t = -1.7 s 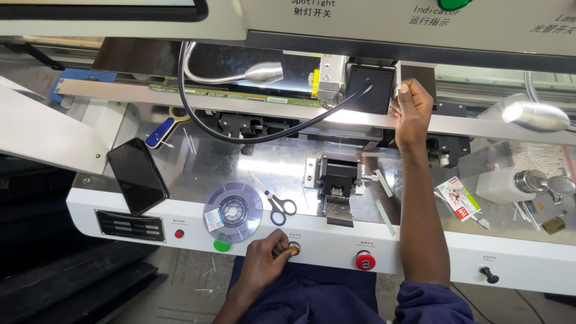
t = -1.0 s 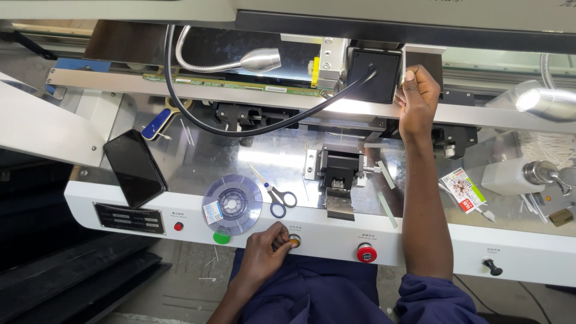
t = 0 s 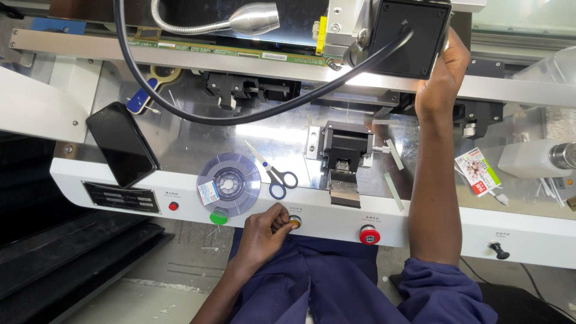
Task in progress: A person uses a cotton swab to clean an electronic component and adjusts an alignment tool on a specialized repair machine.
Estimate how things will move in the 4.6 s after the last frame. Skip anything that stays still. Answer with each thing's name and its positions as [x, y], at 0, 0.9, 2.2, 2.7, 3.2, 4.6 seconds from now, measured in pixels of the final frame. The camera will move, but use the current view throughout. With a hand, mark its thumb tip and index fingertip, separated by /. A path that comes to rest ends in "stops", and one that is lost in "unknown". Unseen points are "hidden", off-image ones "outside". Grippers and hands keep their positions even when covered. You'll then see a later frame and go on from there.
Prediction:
white cotton swab: hidden hidden [402, 44] [403, 41] [402, 50] [357, 78]
right hand: [426, 39]/[417, 51] [426, 31]/[416, 51] [426, 33]/[407, 52] [426, 31]/[407, 49] [414, 49]/[408, 57] [361, 85]/[373, 95]

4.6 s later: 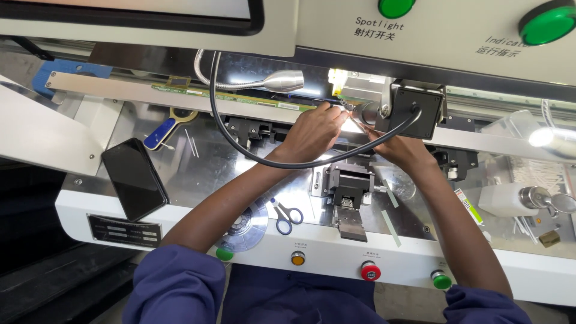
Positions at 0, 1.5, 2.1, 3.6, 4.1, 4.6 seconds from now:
white cotton swab: [359, 125] [379, 117] [395, 101] hidden hidden hidden
left hand: [337, 126]/[344, 117] [337, 127]/[342, 119] [299, 238]/[292, 236] [303, 266]/[292, 273] [308, 266]/[301, 266] [309, 266]/[301, 270]
right hand: [364, 131]/[373, 140] [391, 120]/[400, 137] [410, 101]/[402, 111] [413, 145]/[405, 152] [429, 223]/[430, 218] [429, 203]/[433, 209]

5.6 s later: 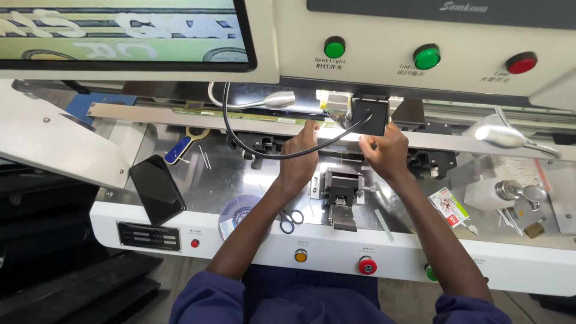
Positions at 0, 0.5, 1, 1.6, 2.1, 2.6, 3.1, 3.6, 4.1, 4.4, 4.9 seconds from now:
left hand: [314, 134]/[317, 131] [325, 127]/[321, 129] [328, 129]/[326, 129] [328, 129]/[326, 129] [324, 130]/[325, 130] [323, 127]/[322, 128] [323, 127]/[319, 125] [323, 135]/[322, 132] [324, 128]/[321, 130] stops

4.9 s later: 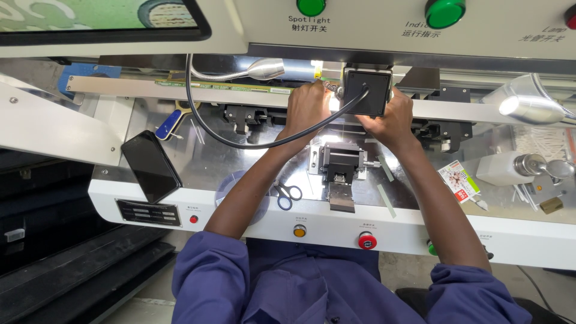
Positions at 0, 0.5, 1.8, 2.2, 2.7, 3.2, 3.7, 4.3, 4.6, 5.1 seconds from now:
short white tape strip: hidden hidden hidden hidden hidden [326, 180] [328, 290] outside outside outside
left hand: [325, 96]/[324, 99] [325, 96]/[320, 97] [321, 94]/[323, 92] [322, 93]/[322, 93] [313, 100]/[314, 96] [321, 179]/[321, 180] [318, 293]/[315, 290] outside outside/[321, 321] [342, 318]/[354, 285]
right hand: [357, 104]/[377, 118] [356, 103]/[378, 118] [356, 104]/[377, 117] [356, 103]/[378, 117] [357, 107]/[378, 117] [334, 178]/[334, 179] [342, 299]/[356, 303] outside outside outside

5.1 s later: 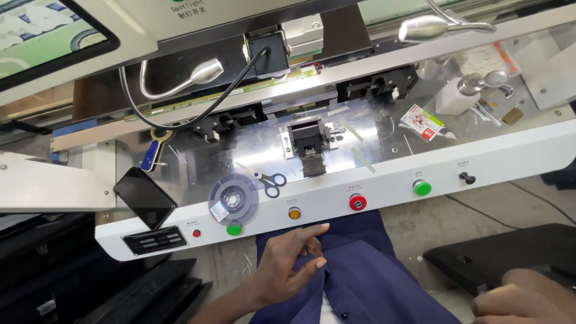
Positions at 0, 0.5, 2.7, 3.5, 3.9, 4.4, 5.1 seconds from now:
short white tape strip: [481, 290] hidden hidden [338, 237] [296, 144] hidden hidden
left hand: [323, 257]/[326, 225] [327, 255]/[334, 234] [316, 248]/[323, 234] [290, 229]/[295, 197] [288, 150]/[289, 142] [263, 88]/[263, 87] [266, 84]/[267, 86]
right hand: [479, 317]/outside [471, 320]/outside [427, 304]/[442, 322] [372, 223]/[358, 223] [303, 137]/[303, 140] [305, 76]/[320, 89] [303, 79]/[320, 88]

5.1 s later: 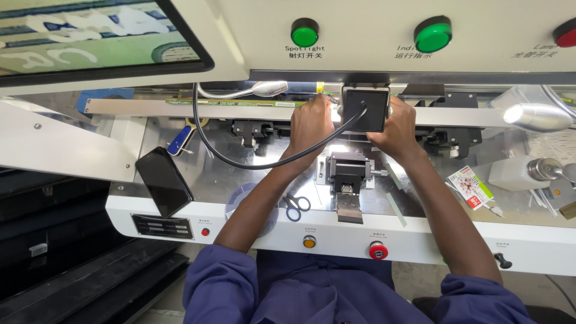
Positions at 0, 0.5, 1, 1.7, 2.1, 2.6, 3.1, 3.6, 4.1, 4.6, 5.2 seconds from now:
right hand: [368, 113]/[384, 130] [366, 116]/[384, 130] [357, 115]/[382, 129] [358, 115]/[384, 130] [361, 117]/[387, 129] [361, 117]/[388, 129] [356, 114]/[382, 129] [356, 114]/[381, 129] [356, 114]/[383, 130] [357, 117]/[381, 128] [363, 116]/[384, 129]

